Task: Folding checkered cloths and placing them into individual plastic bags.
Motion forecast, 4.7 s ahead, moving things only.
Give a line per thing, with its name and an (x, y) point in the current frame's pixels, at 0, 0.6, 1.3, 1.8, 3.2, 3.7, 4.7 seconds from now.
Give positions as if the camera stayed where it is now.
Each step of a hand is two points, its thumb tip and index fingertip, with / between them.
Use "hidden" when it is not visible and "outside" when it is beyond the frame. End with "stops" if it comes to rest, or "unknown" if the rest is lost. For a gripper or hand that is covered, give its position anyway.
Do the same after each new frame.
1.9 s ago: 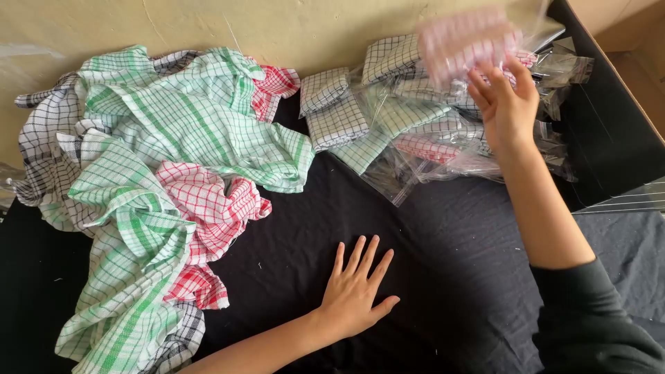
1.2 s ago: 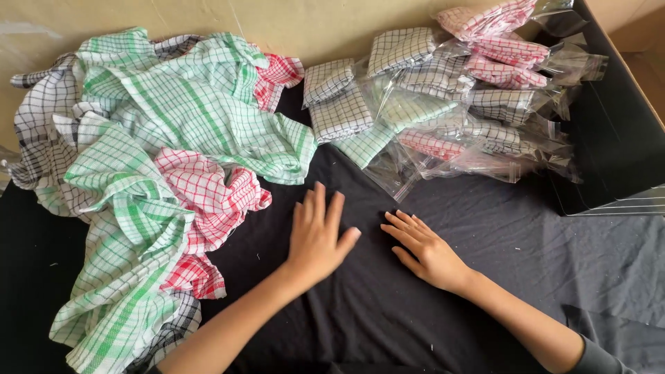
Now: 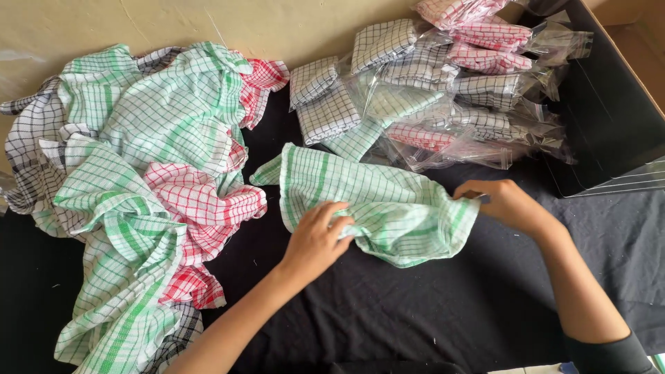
green checkered cloth: (374, 206) (362, 253) (356, 219) (363, 226) (373, 267) (378, 262) (376, 256)
left hand: (351, 236)/(350, 221) (332, 213)/(319, 224) (249, 193)/(271, 157) (330, 252)/(334, 242) (274, 199)/(271, 196) (338, 218)/(340, 203) (338, 219)/(329, 182)
right hand: (463, 205)/(453, 200) (511, 181)/(499, 181) (539, 162)/(548, 161) (457, 228)/(445, 215) (493, 186)/(502, 182) (451, 207)/(444, 192) (434, 312)/(422, 302)

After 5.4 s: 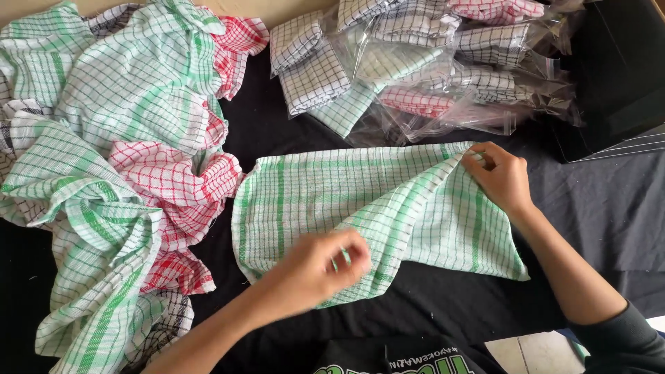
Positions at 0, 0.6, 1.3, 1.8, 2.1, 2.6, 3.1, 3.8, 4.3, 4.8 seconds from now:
left hand: (370, 269)/(364, 271) (309, 231)/(319, 235) (262, 196)/(264, 182) (247, 177)/(235, 169) (326, 220)/(319, 194) (277, 198)/(271, 189) (269, 267)/(246, 245) (268, 245)/(253, 215) (294, 196)/(288, 167) (359, 239)/(356, 199)
right hand: (464, 160)/(468, 155) (490, 169)/(487, 173) (500, 174)/(493, 160) (487, 148)/(504, 138) (482, 155)/(497, 151) (486, 164)/(501, 137) (429, 195)/(416, 163) (440, 193)/(425, 163) (446, 192)/(441, 158) (395, 223)/(385, 188)

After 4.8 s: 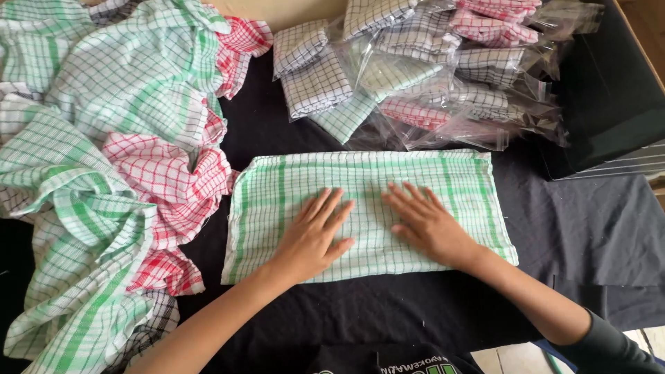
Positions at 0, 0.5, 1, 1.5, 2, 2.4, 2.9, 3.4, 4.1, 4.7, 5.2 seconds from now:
green checkered cloth: (369, 214) (369, 212) (372, 226) (375, 239) (369, 238) (370, 238) (369, 239) (371, 240) (380, 244) (332, 234) (385, 230)
left hand: (354, 242)/(353, 203) (291, 180)/(296, 157) (253, 202)/(263, 197) (282, 261)/(269, 244) (384, 260)/(393, 215) (384, 259)/(392, 215) (385, 259)/(393, 217) (383, 254)/(389, 216) (290, 226)/(274, 212) (193, 230)/(190, 232) (411, 224)/(402, 199)
right hand: (390, 228)/(382, 194) (451, 164)/(445, 144) (481, 203)/(472, 190) (496, 251)/(480, 238) (476, 235)/(467, 221) (529, 229)/(526, 210) (427, 201)/(418, 185) (373, 201)/(362, 191) (446, 233)/(450, 204) (457, 223)/(452, 193) (435, 213)/(421, 206)

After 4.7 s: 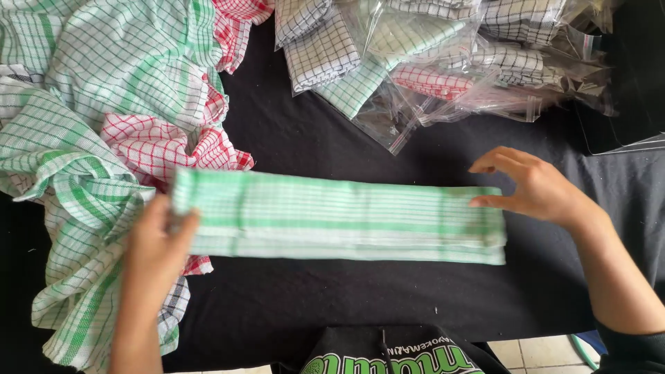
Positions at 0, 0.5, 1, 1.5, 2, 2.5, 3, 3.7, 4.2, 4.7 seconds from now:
green checkered cloth: (338, 218) (396, 214) (405, 220) (410, 220) (411, 221) (415, 223) (360, 204) (392, 206) (352, 209) (345, 208)
left hand: (196, 214)/(193, 216) (422, 209)/(414, 181) (384, 177)/(380, 156) (355, 188)/(355, 168) (405, 252)/(407, 187) (365, 215)/(353, 198) (293, 189)/(279, 170) (421, 210)/(420, 183) (281, 207)/(278, 193) (291, 182)/(285, 189)
right hand: (476, 205)/(473, 172) (451, 195)/(436, 187) (456, 208)/(450, 160) (470, 209)/(452, 164) (475, 214)/(460, 184) (474, 214)/(460, 185) (435, 225)/(422, 193) (422, 252)/(407, 234) (421, 246)/(402, 234) (342, 226)/(334, 192)

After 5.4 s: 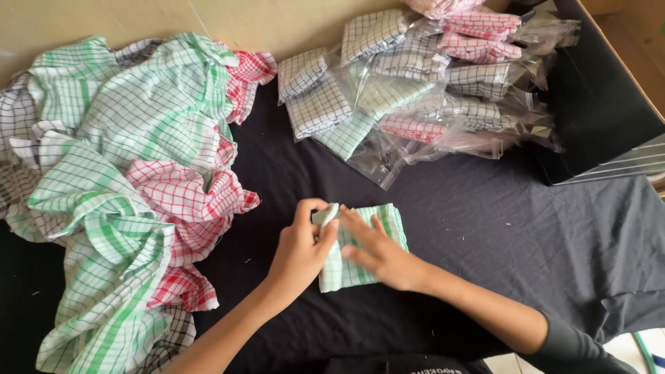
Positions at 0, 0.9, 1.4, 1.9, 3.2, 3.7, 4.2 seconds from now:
green checkered cloth: (361, 246) (376, 240) stops
left hand: (334, 225)/(327, 210) (369, 220)/(378, 214) (396, 265)/(390, 216) (400, 278)/(394, 211) stops
right hand: (342, 249)/(333, 216) (388, 224)/(390, 205) (396, 237)/(399, 197) (432, 176)/(437, 163) (469, 160)/(473, 142) (467, 159)/(479, 146) (468, 155)/(474, 149)

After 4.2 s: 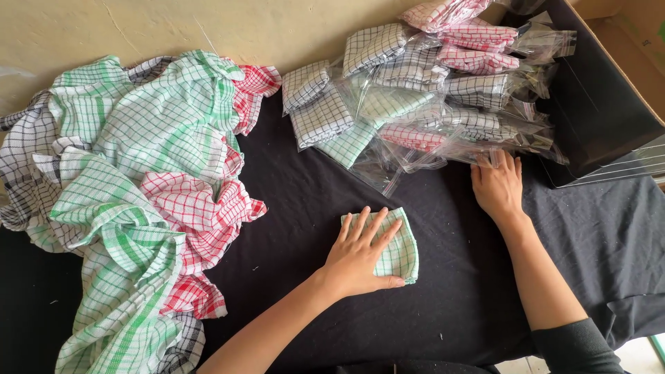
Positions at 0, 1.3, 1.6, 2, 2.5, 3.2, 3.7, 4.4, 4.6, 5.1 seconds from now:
green checkered cloth: (381, 248) (381, 248) (381, 248) (381, 248) (381, 248) (386, 254) (411, 229) (425, 213) (421, 226) (419, 220)
clear plastic bag: (483, 152) (489, 146) (489, 150) (513, 168) (391, 253) (314, 257) (321, 236) stops
left hand: (405, 286)/(399, 222) (405, 285)/(401, 221) (407, 283)/(401, 219) (406, 283)/(400, 219) (344, 205)/(353, 174) (351, 248)/(347, 218) (373, 220)/(349, 217) (360, 232)/(352, 237) stops
right hand: (470, 165)/(477, 159) (492, 133)/(495, 128) (519, 146)/(516, 143) (550, 177)/(546, 177) (435, 260)/(413, 250) (392, 237)/(391, 216) (419, 209)/(420, 192) (438, 191)/(426, 186) (426, 200)/(415, 200) (426, 222)/(423, 202)

